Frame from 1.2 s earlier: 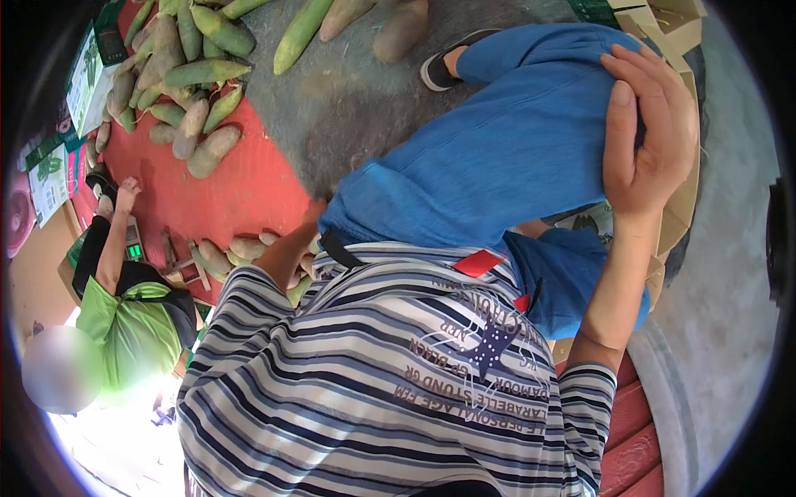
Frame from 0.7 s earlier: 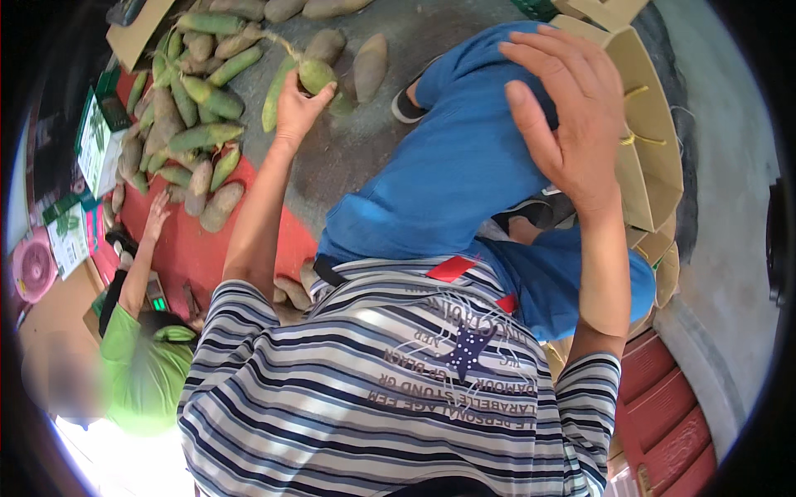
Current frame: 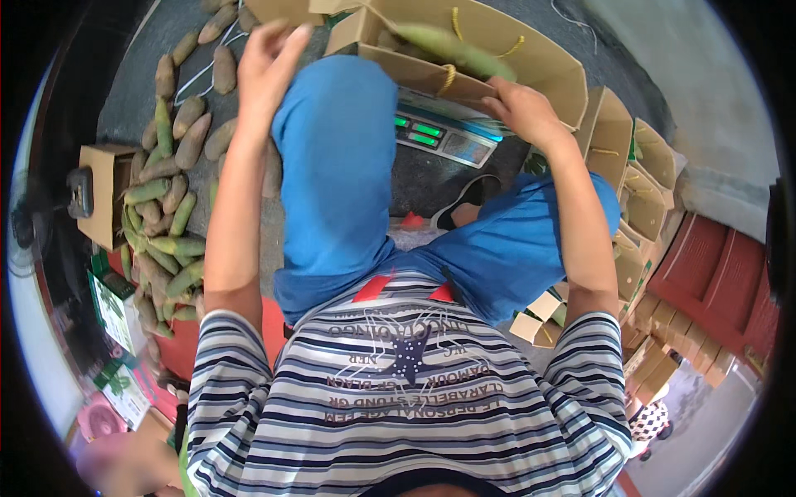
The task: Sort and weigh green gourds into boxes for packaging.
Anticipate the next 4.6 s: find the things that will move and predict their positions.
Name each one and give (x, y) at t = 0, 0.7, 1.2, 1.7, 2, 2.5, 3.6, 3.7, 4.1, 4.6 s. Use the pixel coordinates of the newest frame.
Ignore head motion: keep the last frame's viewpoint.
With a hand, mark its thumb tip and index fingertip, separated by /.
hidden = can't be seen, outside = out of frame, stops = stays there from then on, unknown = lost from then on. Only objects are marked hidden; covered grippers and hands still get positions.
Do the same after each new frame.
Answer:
long green gourd with stem: (453, 50) (483, 71) stops
left hand: (295, 39)/(279, 31) (286, 168)/(279, 159) (282, 165)/(278, 161) (276, 150)/(273, 153) (277, 121)/(276, 126) (281, 39)/(301, 40) (431, 90)/(440, 62) (430, 95)/(438, 67) stops
right hand: (484, 99)/(492, 88) (504, 81)/(511, 75) (497, 98)/(509, 91) (506, 106)/(506, 96) (502, 105)/(504, 97) (481, 102)/(489, 94) (473, 102)/(475, 94) stops

